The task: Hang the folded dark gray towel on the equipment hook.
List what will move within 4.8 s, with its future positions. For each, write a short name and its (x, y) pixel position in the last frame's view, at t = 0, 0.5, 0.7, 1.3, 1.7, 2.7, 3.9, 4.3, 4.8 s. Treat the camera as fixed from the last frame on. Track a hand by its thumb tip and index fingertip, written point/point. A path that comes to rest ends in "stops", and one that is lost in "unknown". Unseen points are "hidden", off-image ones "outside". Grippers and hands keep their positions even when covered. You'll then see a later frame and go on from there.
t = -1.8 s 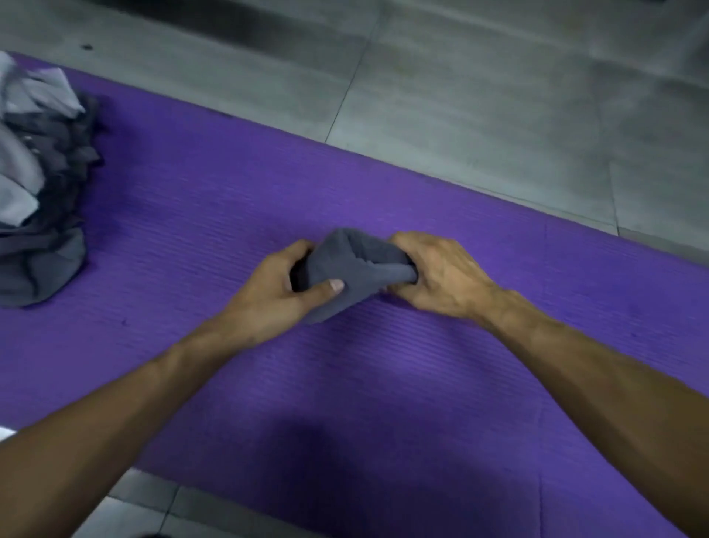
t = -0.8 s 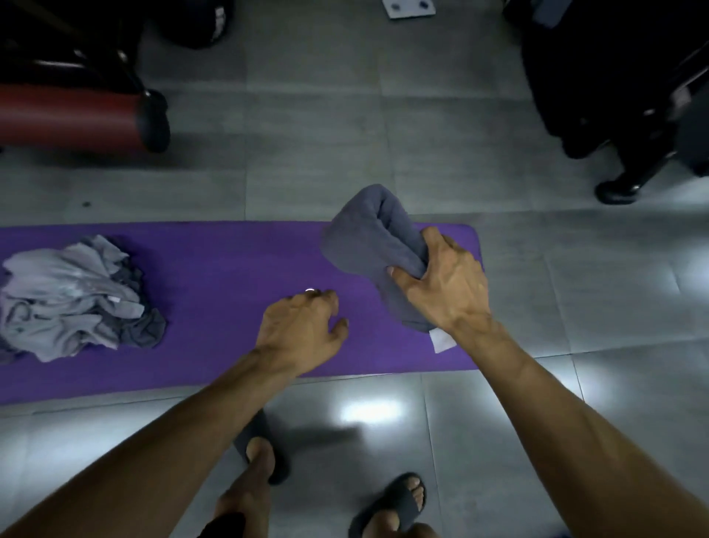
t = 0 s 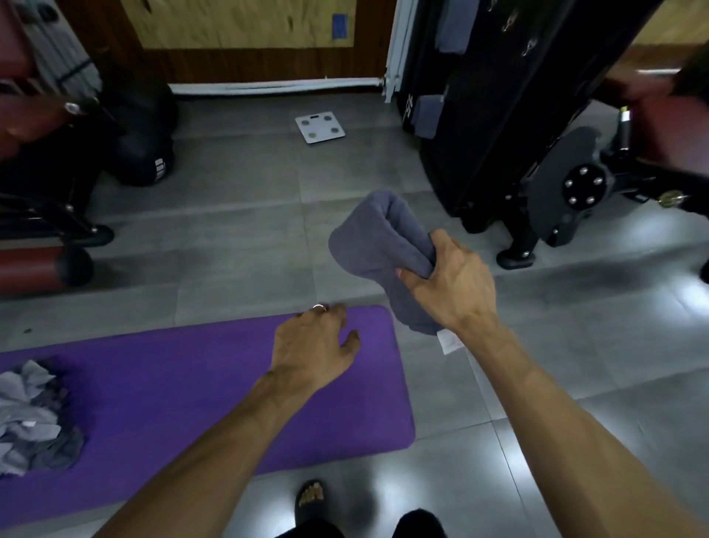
dark gray towel: (384, 250) (474, 141) (494, 100) (471, 28) (461, 10) (467, 33) (468, 42) (468, 39) (472, 23)
left hand: (357, 326)/(343, 314) (461, 190)/(444, 189) (485, 137)/(468, 138) (480, 24)/(464, 4) outside (477, 2)/outside (483, 12)/(486, 15) (482, 11)/(488, 12) outside
right hand: (404, 265)/(429, 259) (506, 140)/(521, 131) (529, 95)/(538, 88) (501, 8)/(498, 10) outside (485, 12)/(486, 12) (482, 22)/(488, 22) (482, 16)/(485, 19) outside

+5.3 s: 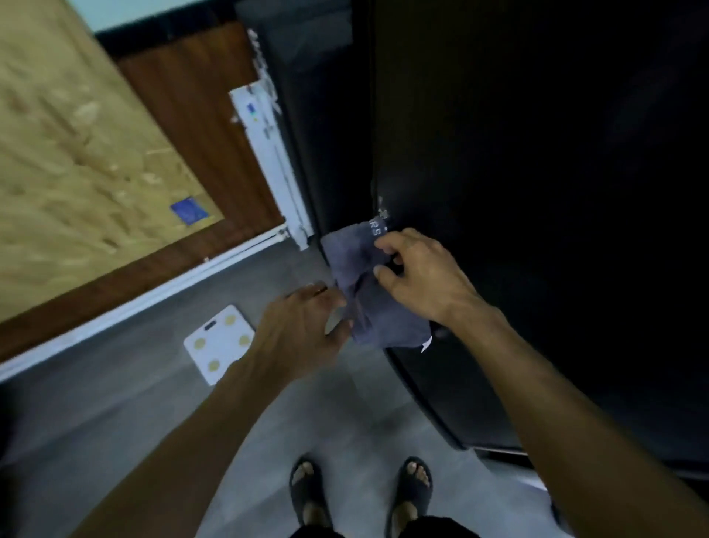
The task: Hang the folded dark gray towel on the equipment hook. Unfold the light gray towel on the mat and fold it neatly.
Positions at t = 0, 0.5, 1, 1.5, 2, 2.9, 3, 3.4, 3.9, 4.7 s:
left hand: (346, 322)/(339, 307) outside outside unknown
right hand: (376, 266)/(375, 240) (329, 466)/(314, 418) outside unknown

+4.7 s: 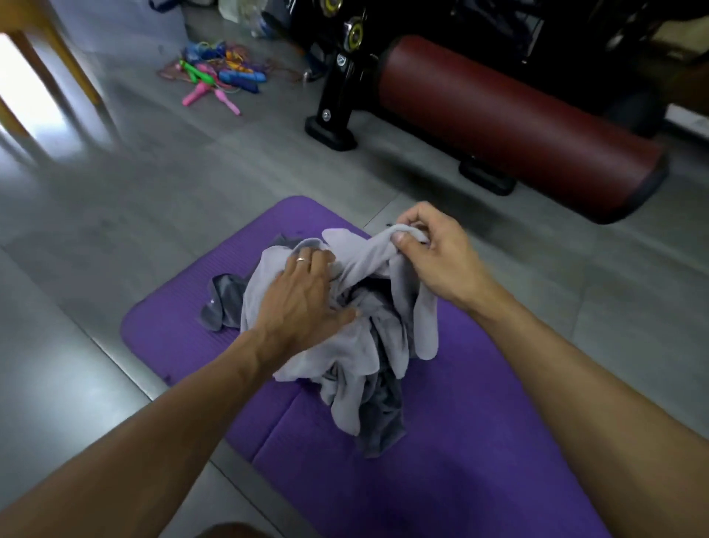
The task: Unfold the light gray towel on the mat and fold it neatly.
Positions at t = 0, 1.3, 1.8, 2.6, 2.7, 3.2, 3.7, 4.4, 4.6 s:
light gray towel: (354, 300) (512, 303) outside outside outside outside outside (593, 526) (565, 508)
left hand: (361, 312)/(334, 262) (536, 264)/(536, 248) outside outside outside outside/(546, 534) (516, 434)/(500, 427) outside/(557, 522) (515, 506)/(514, 506)
right hand: (395, 231)/(396, 233) outside outside outside outside outside/(624, 530) (623, 447)/(623, 423) (554, 396)/(550, 400) (534, 387)/(538, 395)

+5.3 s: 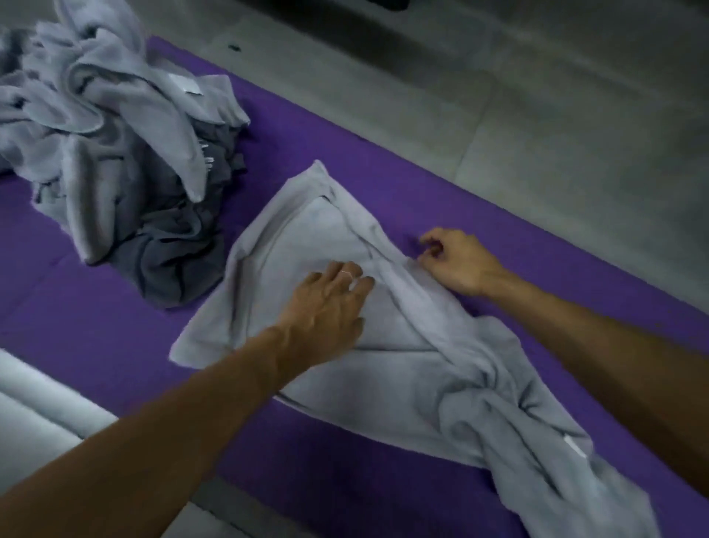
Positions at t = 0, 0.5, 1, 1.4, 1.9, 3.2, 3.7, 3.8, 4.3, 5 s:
light gray towel: (393, 366) (396, 359) (470, 397) (518, 385) (515, 381) (578, 410) (660, 515) (679, 519) outside (680, 525)
left hand: (360, 316)/(368, 277) (498, 359)/(506, 350) (526, 368)/(538, 338) (579, 320)/(585, 312) (596, 477)/(591, 435) (687, 515)/(702, 438) outside outside outside outside
right hand: (420, 257)/(417, 244) (543, 460)/(559, 461) (678, 447)/(700, 424) outside outside/(654, 480) outside outside outside outside outside

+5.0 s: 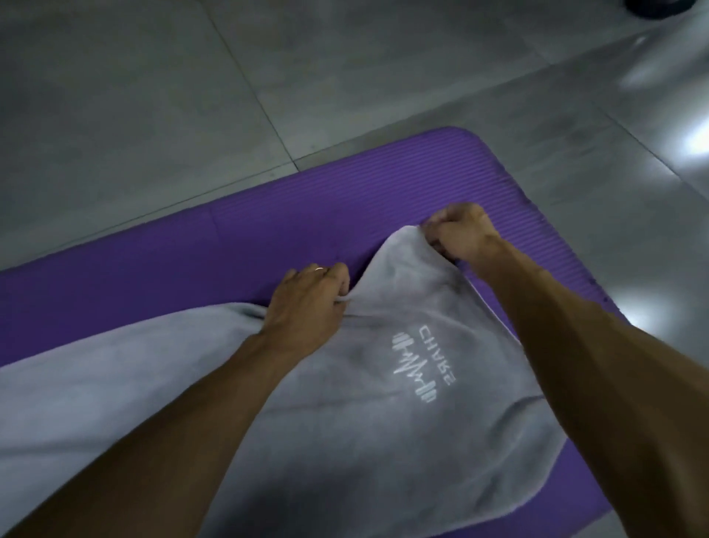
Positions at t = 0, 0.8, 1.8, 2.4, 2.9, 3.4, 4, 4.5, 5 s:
light gray towel: (310, 416) (297, 383) (253, 350) (216, 359) (220, 360) (228, 362) (235, 401) (265, 411) (233, 430)
left hand: (346, 297)/(341, 289) (291, 246)/(285, 239) (474, 520)/(461, 480) outside/(335, 487) outside outside outside outside outside
right hand: (427, 228)/(427, 232) (426, 183)/(419, 177) (540, 417)/(542, 424) (404, 520)/(403, 451) outside outside (79, 478)/(94, 467) (109, 321)/(106, 306) (51, 382)/(76, 321)

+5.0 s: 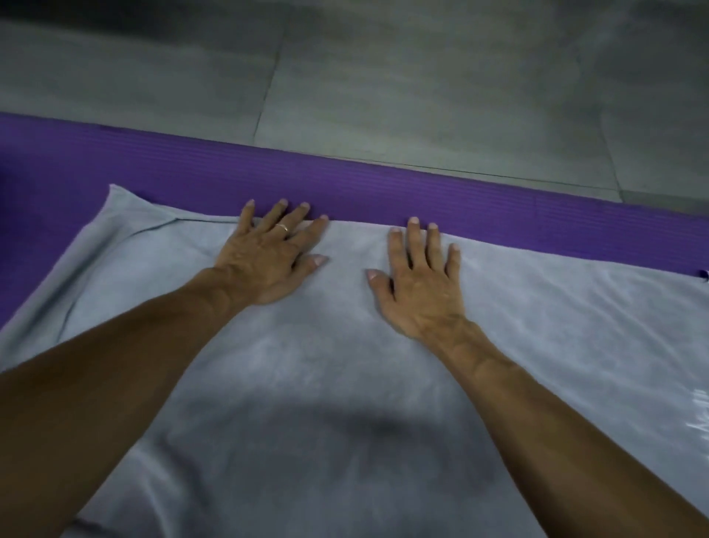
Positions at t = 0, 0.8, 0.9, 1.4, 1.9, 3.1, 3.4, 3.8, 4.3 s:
light gray towel: (343, 377) (344, 355) (351, 355) (357, 343) (370, 341) (364, 336) (361, 355) stops
left hand: (322, 253)/(318, 213) (84, 301)/(56, 260) (49, 343)/(17, 308) outside/(8, 414) outside/(25, 418) (68, 403)/(54, 357) (87, 350)/(103, 338) (447, 402)/(432, 360) outside
right hand: (373, 270)/(397, 232) (186, 184)/(178, 165) (143, 217)/(133, 207) (138, 232)/(129, 222) (130, 257)/(136, 254) (119, 214)/(115, 181) (187, 231)/(184, 191) (537, 264)/(537, 224) outside

